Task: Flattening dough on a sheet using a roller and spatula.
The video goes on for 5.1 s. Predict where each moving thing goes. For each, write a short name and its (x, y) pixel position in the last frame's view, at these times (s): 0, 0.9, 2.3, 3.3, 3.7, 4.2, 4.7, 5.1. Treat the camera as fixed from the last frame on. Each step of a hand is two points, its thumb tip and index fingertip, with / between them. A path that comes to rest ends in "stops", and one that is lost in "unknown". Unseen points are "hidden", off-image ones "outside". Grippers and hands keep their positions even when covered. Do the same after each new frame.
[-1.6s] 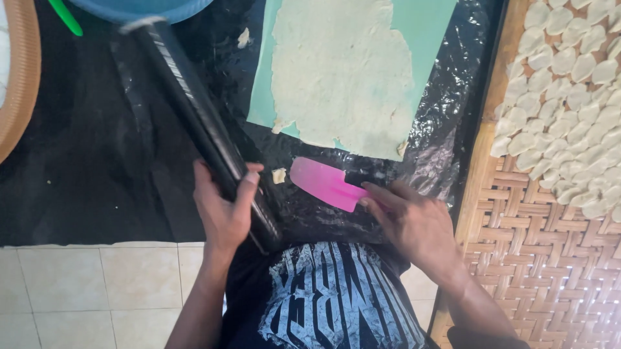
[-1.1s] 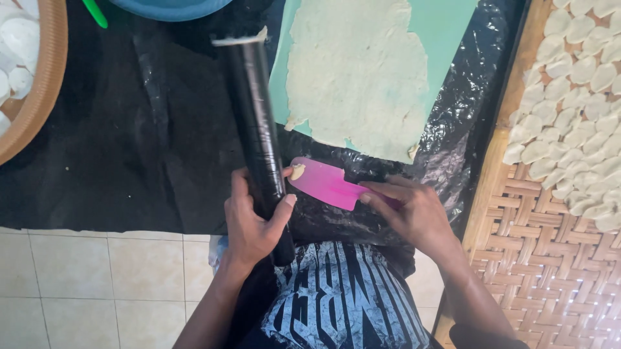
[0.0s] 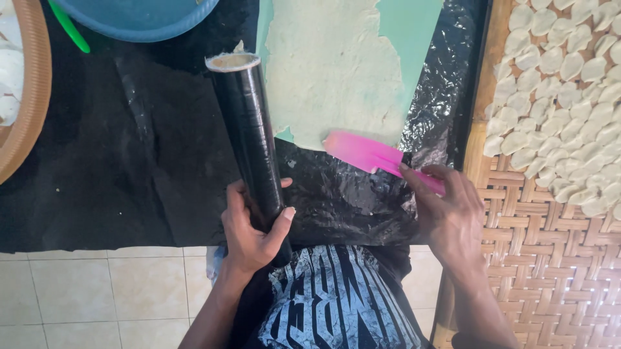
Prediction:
black rolling pin: (256, 155) (290, 126) (310, 143) (321, 171) (320, 140) (324, 153) (330, 168) (315, 145)
pink spatula: (390, 160) (443, 110) stops
left hand: (290, 209)/(262, 181) (274, 149)/(278, 108) (317, 158)/(316, 116) (305, 183)/(309, 156) (314, 153)/(302, 111) (323, 168)/(301, 121) (304, 189)/(303, 164) (306, 164)/(297, 132)
right hand: (423, 191)/(404, 165) (379, 176)/(396, 159) (357, 143)/(379, 99) (369, 182)/(385, 149) (359, 136)/(374, 95) (363, 150)/(382, 109) (375, 183)/(382, 154) (366, 127)/(372, 104)

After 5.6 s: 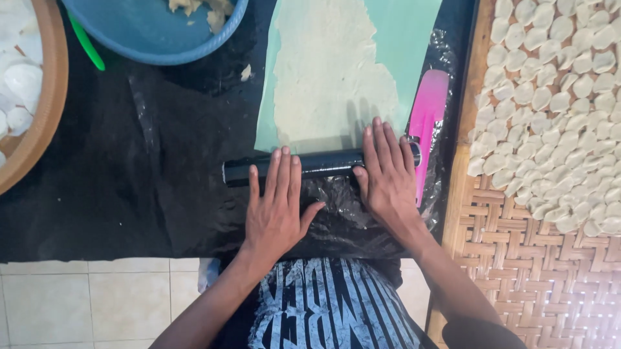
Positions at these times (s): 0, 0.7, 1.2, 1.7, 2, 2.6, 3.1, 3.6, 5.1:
black rolling pin: (322, 164) (327, 172) (327, 158) (323, 196) (318, 212) (313, 218) (313, 220) stops
pink spatula: (426, 124) (426, 124) (426, 124) (426, 124) (435, 131) (418, 205) (399, 202) (366, 194) (334, 195)
green sheet with flattened dough: (344, 58) (344, 58) (344, 58) (344, 58) (344, 58) (344, 58) (344, 58) (337, 83) (332, 90)
thin dough scrap: hidden hidden hidden hidden hidden hidden hidden (311, 175) (282, 172)
left hand: (322, 203)/(292, 158) (299, 181)/(303, 154) (326, 195)/(299, 131) (311, 221)/(293, 186) (310, 223)/(297, 197) (306, 229)/(291, 204) (306, 230)/(291, 205) (306, 229)/(291, 207) (308, 239)/(291, 208)
right hand: (356, 167)/(369, 128) (386, 174)/(388, 153) (372, 169)/(392, 132) (387, 225)/(388, 197) (425, 171)/(443, 156) (456, 225)/(457, 207) (441, 229)/(429, 202) (401, 216)/(393, 192) (373, 217)/(360, 192)

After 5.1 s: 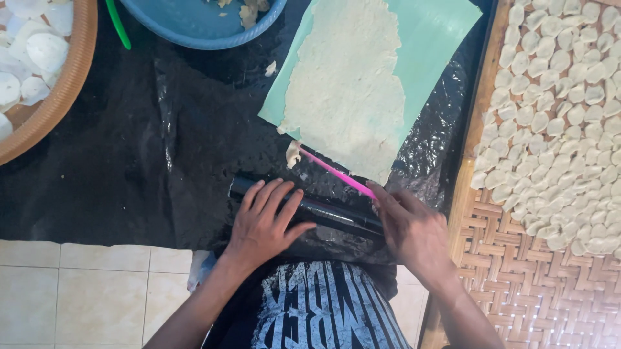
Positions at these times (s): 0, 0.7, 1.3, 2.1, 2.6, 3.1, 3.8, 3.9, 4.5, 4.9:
black rolling pin: (315, 210) (271, 58) (322, 75) (310, 89) (293, 90) (333, 111) (311, 142) (311, 133) (313, 122) (315, 109)
pink spatula: (347, 179) (389, 209) (348, 192) (416, 153) (364, 163) (433, 126) (360, 110) (366, 89) (405, 40) (398, 68)
green sheet with flattened dough: (367, 73) (390, 77) stops
thin dough scrap: (293, 154) (299, 159) (301, 162) (386, 120) (324, 159) (324, 159) hidden hidden hidden hidden
left hand: (310, 224)/(297, 192) (274, 137)/(252, 133) (285, 152)/(264, 139) (297, 173)/(280, 160) (295, 178)/(288, 157) (302, 173)/(268, 147) (310, 163)/(311, 124) (319, 148)/(311, 103) (317, 135)/(310, 92) (326, 126)/(318, 80)
right hand: (379, 206)/(370, 180) (408, 225)/(410, 207) (360, 204)/(360, 186) (429, 193)/(431, 167) (383, 193)/(374, 163) (432, 170)/(438, 147) (365, 139)/(373, 122) (367, 123)/(378, 110) (395, 90)/(400, 84) (396, 112)/(402, 106)

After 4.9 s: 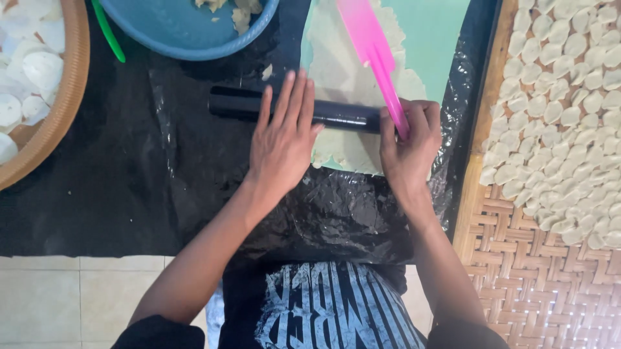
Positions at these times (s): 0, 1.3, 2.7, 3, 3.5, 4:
black rolling pin: (309, 112) (306, 117) (323, 163) (327, 178) (285, 84) (254, 89)
pink spatula: (378, 63) (550, 130) (550, 130) (550, 130) (550, 130) (535, 120)
blue bowl of dough: (189, 16) (189, 16) (189, 16) (189, 16) (189, 16) outside
left hand: (321, 128)/(310, 84) (309, 139)/(295, 105) (313, 179)/(302, 135) (308, 188)/(306, 159) (277, 143)/(247, 115) (255, 147)/(219, 125)
right hand: (389, 111)/(396, 105) (443, 169)/(460, 153) (348, 185)/(372, 148) (363, 184)/(380, 149) (432, 127)/(445, 105) (506, 167)/(523, 163)

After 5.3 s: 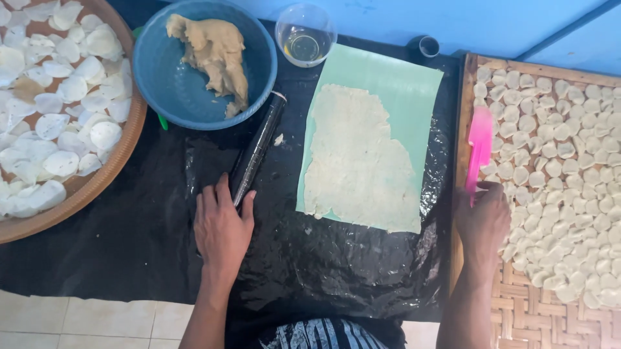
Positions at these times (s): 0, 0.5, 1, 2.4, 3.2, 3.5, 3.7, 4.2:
black rolling pin: (256, 155) (244, 126) (249, 122) (256, 104) (252, 98) (253, 101) (251, 104) (255, 106)
pink spatula: (477, 155) (444, 95) (238, 59) (230, 14) (247, 5) (248, 11) (252, 15) (259, 11)
blue bowl of dough: (205, 62) (195, 49) (198, 30) outside stops
left hand: (252, 193)/(224, 175) (242, 131)/(165, 106) (244, 112)/(177, 76) (252, 104)/(164, 69) (249, 99)/(161, 63) (250, 102)/(161, 67) (249, 104)/(161, 69) (252, 109)/(164, 74)
right hand: (463, 190)/(482, 188) (453, 152)/(454, 140) (307, 79)/(296, 61) (261, 17)/(251, 16) (274, 10)/(265, 9) (277, 16)/(267, 16) (284, 20)/(275, 20) (292, 12)/(285, 5)

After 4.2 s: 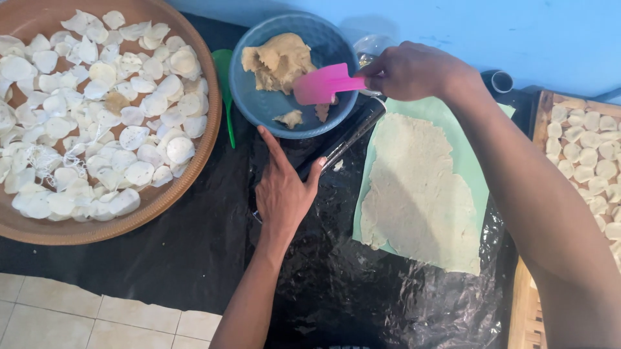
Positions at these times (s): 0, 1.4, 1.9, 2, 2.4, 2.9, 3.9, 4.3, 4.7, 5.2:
black rolling pin: (326, 158) (325, 169) (328, 168) (331, 169) (333, 174) (331, 176) (330, 173) (326, 176) (329, 178) (331, 179)
pink spatula: (344, 83) (321, 95) (430, 202) (435, 217) (496, 231) (536, 212) (476, 162) (507, 210) (464, 271) (523, 261)
green sheet with flattened dough: (429, 179) (429, 179) (429, 179) (429, 179) (429, 179) (429, 179) (411, 220) (401, 228) stops
small dough lump: (288, 118) (267, 97) (380, 194) (385, 208) (455, 200) (441, 239) stops
left hand: (322, 161)/(257, 128) (324, 165)/(260, 133) (325, 171)/(265, 139) (325, 173)/(268, 141) (333, 187)/(295, 158) (332, 192)/(299, 170) (330, 194)/(301, 187) (324, 199)/(298, 192) (325, 202)/(298, 195) (325, 205)/(301, 199)
right hand: (367, 84)/(360, 78) (329, 100)/(343, 101) (436, 210)/(448, 207) (442, 226)/(454, 224) (501, 242)/(512, 244) (527, 225)/(548, 232) (466, 187)/(474, 160) (517, 233)/(521, 213) (480, 295)/(476, 272) (526, 289)/(528, 272)

